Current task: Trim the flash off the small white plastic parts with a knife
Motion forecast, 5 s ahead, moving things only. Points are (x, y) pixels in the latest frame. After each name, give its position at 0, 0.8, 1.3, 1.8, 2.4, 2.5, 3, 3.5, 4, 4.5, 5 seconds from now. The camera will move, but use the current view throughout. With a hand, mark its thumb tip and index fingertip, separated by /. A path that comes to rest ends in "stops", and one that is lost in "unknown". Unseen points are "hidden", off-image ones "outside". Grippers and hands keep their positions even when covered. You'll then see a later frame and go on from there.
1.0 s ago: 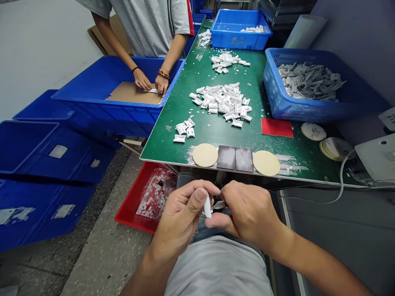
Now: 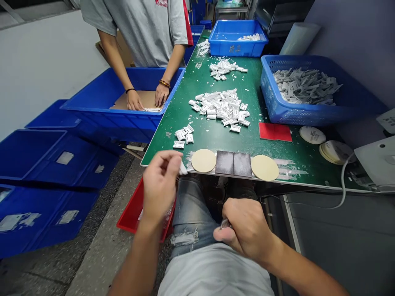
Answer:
trimming knife with cream handle: (225, 224) (267, 223) (262, 210) (226, 209) (223, 215) (223, 215) (239, 217) (231, 264) (214, 214) (213, 209) (214, 216)
small white plastic part: (182, 168) (174, 133) stops
small white plastic part: (235, 128) (246, 124) (229, 188) (213, 212) (210, 209) (211, 208) (205, 211) (212, 228) (195, 211) (197, 210) (201, 207)
left hand: (180, 157)/(185, 155) (235, 129)/(238, 123) (216, 177)/(215, 168) (209, 200)/(209, 191) (207, 198)/(208, 190) (207, 198)/(208, 189) (206, 204)/(203, 202) (215, 227)/(225, 221) (199, 196)/(194, 195) (202, 198)/(195, 198) (201, 193)/(197, 192)
right hand: (220, 235)/(227, 227) (270, 237)/(261, 235) (257, 222)/(251, 209) (214, 236)/(231, 213) (215, 231)/(231, 219) (216, 232)/(230, 221) (216, 223)/(220, 218) (205, 206)/(210, 218) (201, 235)/(219, 213) (201, 224)/(224, 213) (207, 230)/(224, 221)

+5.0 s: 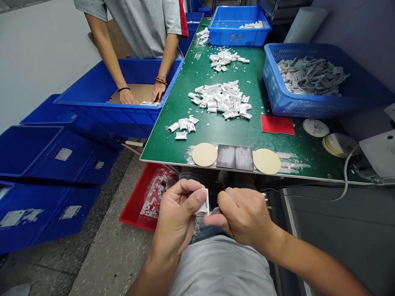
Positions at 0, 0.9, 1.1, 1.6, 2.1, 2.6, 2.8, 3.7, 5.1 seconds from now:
trimming knife with cream handle: (217, 210) (265, 221) (262, 216) (246, 204) (215, 202) (216, 200) (217, 202) (234, 201) (221, 204)
small white plastic part: hidden hidden hidden (198, 122) (200, 198) (201, 197) (201, 196) (201, 196) (208, 201)
left hand: (203, 187)/(198, 187) (219, 113)/(217, 106) (215, 114)/(213, 108) (198, 120)/(201, 116) (201, 186)/(200, 180) (202, 188)/(199, 184) (204, 187)/(201, 182) (200, 190)/(202, 181) (206, 189)/(209, 187)
right hand: (210, 225)/(226, 215) (269, 236)/(260, 230) (265, 230)/(259, 227) (241, 212)/(238, 215) (200, 220)/(223, 205) (204, 214)/(228, 205) (205, 212)/(228, 206) (218, 208)/(217, 206) (210, 215)/(231, 207)

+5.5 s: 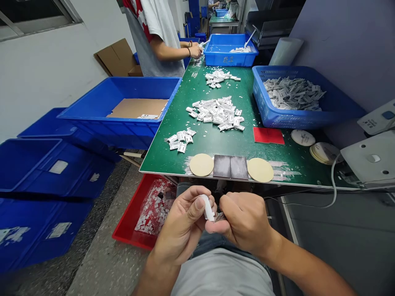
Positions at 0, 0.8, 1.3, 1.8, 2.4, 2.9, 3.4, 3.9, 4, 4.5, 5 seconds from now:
trimming knife with cream handle: (220, 216) (255, 233) (299, 239) (284, 236) (229, 222) (223, 215) (226, 221) (233, 219) (232, 218) (221, 215) (220, 216)
small white plastic part: (208, 208) (211, 219) hidden hidden hidden hidden hidden hidden hidden hidden hidden
small white plastic part: hidden hidden hidden (229, 120) (222, 214) (215, 208) (213, 205) (210, 209) (209, 206) (205, 213) (207, 211)
left hand: (203, 197)/(205, 194) (207, 225)/(199, 218) (135, 180)/(131, 176) (229, 126)/(231, 120) (212, 206)/(212, 195) (207, 204)/(208, 195) (206, 202)/(207, 194) (205, 204)/(200, 197) (205, 203)/(201, 191) (208, 210)/(203, 201) (208, 209)/(203, 201)
right hand: (213, 230)/(226, 221) (220, 227)/(220, 216) (329, 265)/(274, 240) (287, 212)/(271, 205) (221, 244)/(231, 223) (213, 231)/(229, 219) (218, 238)/(226, 227) (216, 218)/(216, 226) (218, 229)/(218, 214) (205, 231)/(231, 217) (208, 226)/(232, 219)

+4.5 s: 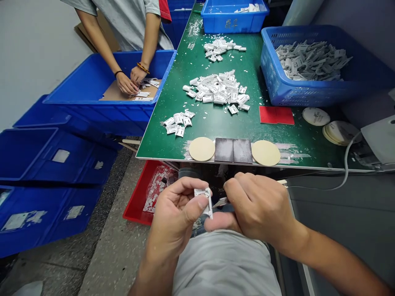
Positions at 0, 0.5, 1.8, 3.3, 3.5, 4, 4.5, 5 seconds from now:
trimming knife with cream handle: (223, 201) (222, 203) (288, 205) (224, 194) (223, 194) (224, 195) (238, 191) (225, 202)
small white plastic part: (204, 202) (206, 200) hidden (192, 126) stops
small white plastic part: (233, 109) (233, 109) (233, 109) (209, 192) (210, 193) (212, 191) (210, 187) (206, 196)
left hand: (208, 197)/(203, 187) (209, 195)/(203, 187) (232, 106)/(227, 104) (206, 189)/(206, 175) (206, 190)/(206, 178) (209, 189)/(209, 177) (208, 190)/(203, 174) (208, 191)/(203, 181)
right hand: (205, 220)/(234, 203) (208, 214)/(235, 205) (284, 181)/(278, 185) (211, 212)/(230, 197) (211, 211)/(230, 199) (214, 210)/(233, 198) (220, 197)/(221, 203) (210, 224)/(224, 199)

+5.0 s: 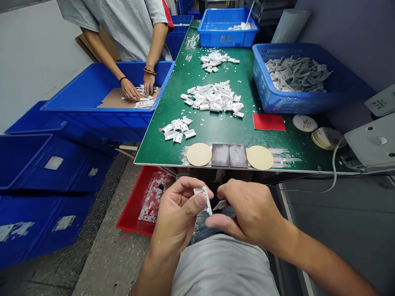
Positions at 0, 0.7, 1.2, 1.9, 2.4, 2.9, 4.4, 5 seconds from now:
trimming knife with cream handle: (222, 205) (218, 204) (219, 208) (262, 212) (296, 216) hidden (241, 209) (244, 204)
small white plastic part: (204, 200) (203, 204) (203, 202) (193, 130) hidden hidden hidden hidden
small white plastic part: hidden hidden hidden hidden (243, 107) (218, 160) (230, 198) (216, 195)
left hand: (205, 194)/(200, 185) (207, 197)/(201, 191) (208, 195)/(201, 190) (200, 131)/(201, 129) (242, 115)/(246, 112) (218, 155)/(215, 147) (226, 191)/(227, 184) (215, 188)/(214, 181)
right hand: (208, 226)/(221, 203) (205, 218)/(229, 205) (208, 221)/(231, 209) (263, 225)/(259, 226) (297, 186)/(285, 188) unknown

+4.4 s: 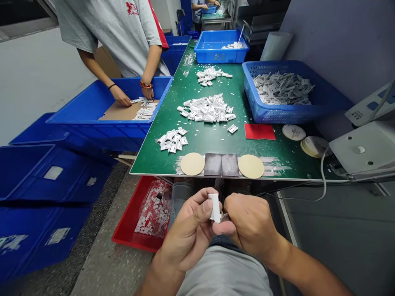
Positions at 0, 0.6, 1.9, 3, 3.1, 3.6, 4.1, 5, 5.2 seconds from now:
trimming knife with cream handle: (225, 217) (228, 212) (216, 214) (286, 230) (274, 212) (256, 226) (202, 228) (212, 214) (211, 211)
small white plastic part: (215, 207) (202, 204) (201, 210) hidden hidden hidden hidden hidden hidden
small white plastic part: (233, 129) (233, 129) (233, 129) (233, 129) (233, 129) (190, 133) (192, 195) (194, 201) (192, 200)
left hand: (211, 200)/(214, 193) (200, 197)/(200, 191) (205, 201)/(200, 197) (218, 128)/(221, 123) (236, 126)/(238, 119) (192, 133)/(189, 119) (182, 194)/(185, 201) (123, 206)/(118, 202) (153, 201)/(155, 185)
right hand: (220, 233)/(226, 222) (213, 211)/(211, 219) (202, 228)/(227, 216) (303, 216)/(278, 222) (286, 192)/(274, 200) (255, 208)/(245, 213) (199, 212)/(188, 194) (198, 207)/(191, 201) (195, 205)/(190, 202)

